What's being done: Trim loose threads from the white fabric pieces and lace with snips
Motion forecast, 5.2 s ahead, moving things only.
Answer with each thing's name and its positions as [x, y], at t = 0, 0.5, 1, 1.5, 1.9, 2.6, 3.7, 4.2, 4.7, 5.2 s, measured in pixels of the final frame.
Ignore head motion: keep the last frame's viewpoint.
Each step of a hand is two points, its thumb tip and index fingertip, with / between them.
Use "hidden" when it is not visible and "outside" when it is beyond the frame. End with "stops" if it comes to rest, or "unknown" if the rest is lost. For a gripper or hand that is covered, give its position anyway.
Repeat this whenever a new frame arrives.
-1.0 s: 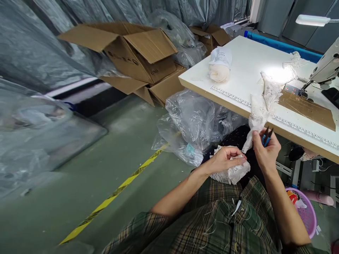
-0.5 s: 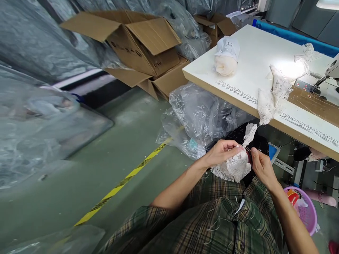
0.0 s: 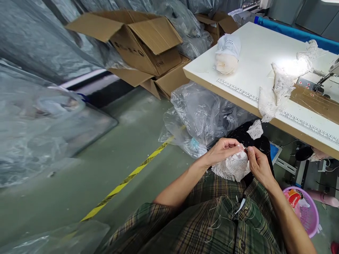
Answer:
blue-handled thread snips: [247, 150] [256, 146] [247, 146] [265, 134] [262, 156] [250, 151] [252, 152] [252, 157] [261, 148] [254, 163]
chain of sewn white lace pieces: [276, 90] [276, 90] [276, 90] [277, 86] [275, 95] [273, 102] stops
left hand: [246, 149]/[242, 153] [247, 147]/[243, 151] [247, 147]/[241, 152] [246, 145]/[242, 148] [246, 142]/[248, 136] [248, 152]/[245, 154] [247, 151]/[245, 154] [247, 152]/[246, 150] [244, 160]/[247, 153] [240, 161]/[245, 152]
right hand: [247, 146]/[246, 158] [259, 141]/[248, 148] [245, 143]/[248, 156] [254, 130]/[258, 133] [250, 149]/[253, 154] [252, 146]/[249, 161] [255, 148]/[247, 160] [242, 154]/[245, 159] [253, 148]/[251, 151] [243, 162]/[242, 164]

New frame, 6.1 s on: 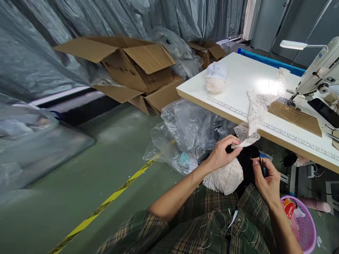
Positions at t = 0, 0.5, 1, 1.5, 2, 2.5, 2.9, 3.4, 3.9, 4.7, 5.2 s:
blue-handled thread snips: [263, 167] [239, 182] [241, 186] [239, 171] [235, 166] [242, 160] [249, 145] [253, 161] [245, 147] [244, 149] [262, 150]
stack of white lace pieces: [224, 176] [219, 184] [222, 181] [223, 180] [222, 179] [224, 177] [223, 173] stops
chain of sewn white lace pieces: [255, 115] [249, 119] [250, 118] [251, 115] stops
left hand: [241, 147]/[239, 149] [227, 186]/[226, 177] [233, 178]/[236, 177] [232, 171]/[232, 171] [231, 167]/[232, 169] [232, 166]/[231, 169] [232, 157]/[230, 160] [247, 152]/[246, 152] [243, 149]/[243, 150] [242, 150]/[239, 154] [235, 156]/[239, 153]
right hand: [254, 161]/[250, 164] [227, 180]/[227, 191] [229, 183]/[223, 187] [240, 165]/[237, 181] [235, 162]/[235, 176] [241, 158]/[238, 163] [241, 142]/[243, 144] [243, 158]/[241, 157] [245, 142]/[245, 155] [241, 147]/[242, 155] [251, 149]/[248, 150]

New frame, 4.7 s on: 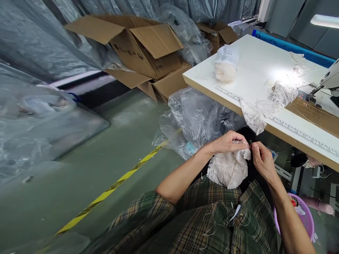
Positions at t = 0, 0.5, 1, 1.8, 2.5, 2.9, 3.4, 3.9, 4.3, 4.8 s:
blue-handled thread snips: [252, 147] [272, 150] [269, 148] [254, 171] [262, 141] [244, 186] [270, 158] [264, 149] [241, 157] [240, 158]
stack of white lace pieces: [228, 168] [228, 168] [227, 173] [231, 174] [229, 167] [225, 173] [229, 175] [230, 172] [227, 172] [227, 172]
chain of sewn white lace pieces: [266, 107] [266, 107] [266, 107] [266, 107] [265, 109] [265, 122] [267, 121] [275, 113] stops
left hand: [251, 148]/[246, 151] [242, 153]/[247, 150] [242, 165]/[247, 158] [238, 168]/[242, 157] [240, 175]/[243, 158] [241, 151]/[242, 155] [245, 168]/[241, 165] [243, 162]/[242, 163] [238, 158]/[238, 160] [239, 159]/[238, 162]
right hand: [250, 144]/[250, 153] [260, 147]/[256, 148] [259, 143]/[255, 144] [242, 168]/[238, 170] [258, 134]/[256, 135] [236, 183]/[236, 188] [260, 149]/[262, 146] [255, 145]/[248, 141] [242, 154]/[240, 168] [239, 156]/[240, 168]

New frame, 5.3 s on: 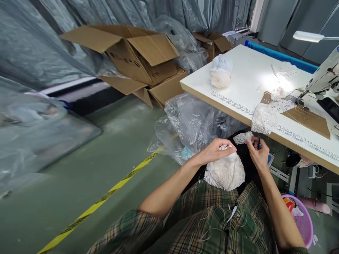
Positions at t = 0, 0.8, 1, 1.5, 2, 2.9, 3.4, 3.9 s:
blue-handled thread snips: [259, 143] [258, 146] [258, 149] [256, 172] [253, 166] [240, 159] [244, 162] [271, 154]
chain of sewn white lace pieces: [269, 115] [269, 115] [268, 116] [269, 125] [268, 127] [277, 114] stops
left hand: [238, 150]/[236, 153] [235, 144]/[233, 146] [239, 141]/[239, 136] [244, 167]/[240, 164] [240, 155]/[237, 155] [236, 157]/[236, 159] [239, 160]/[238, 158] [225, 159]/[230, 145]
right hand: [248, 139]/[251, 140] [248, 137]/[252, 141] [247, 144]/[250, 144] [243, 168]/[248, 170] [240, 164]/[246, 166] [241, 155]/[237, 165] [236, 162]/[237, 163] [264, 150]/[261, 151]

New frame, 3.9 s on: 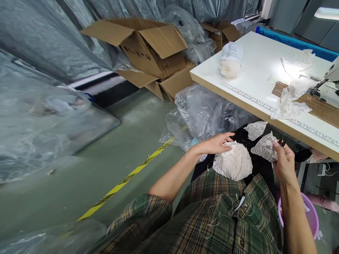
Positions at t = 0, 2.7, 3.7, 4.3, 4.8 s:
blue-handled thread snips: [280, 145] hidden [279, 143] [266, 141] [264, 157]
paper-wrapped fabric bundle: [231, 60] [234, 62] [251, 67] stops
left hand: [233, 150]/[237, 136] [227, 62]/[223, 62] [260, 123]/[258, 130] [251, 137]/[254, 135] [250, 152]/[245, 151]

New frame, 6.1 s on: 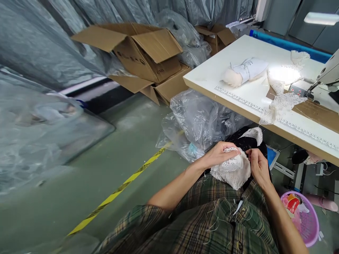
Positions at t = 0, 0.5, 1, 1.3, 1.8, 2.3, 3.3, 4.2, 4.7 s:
blue-handled thread snips: [249, 154] [261, 136] [263, 144] [257, 168] [273, 161] [263, 155] [275, 166] [249, 152] [247, 150]
chain of sewn white lace pieces: [281, 106] [283, 105] [282, 106] [278, 118] stops
left hand: [240, 153]/[240, 157] [242, 143]/[241, 146] [244, 137]/[243, 134] [247, 154]/[251, 151] [249, 151]/[244, 150] [250, 151]/[246, 152] [247, 146]/[245, 148] [247, 150]/[244, 154] [246, 155]/[241, 158]
right hand: [252, 149]/[247, 154] [261, 128]/[255, 129] [253, 140]/[252, 145] [247, 166]/[247, 174] [263, 159]/[259, 160] [251, 151]/[248, 151] [269, 159]/[265, 163] [250, 147]/[248, 160] [246, 148]/[250, 161]

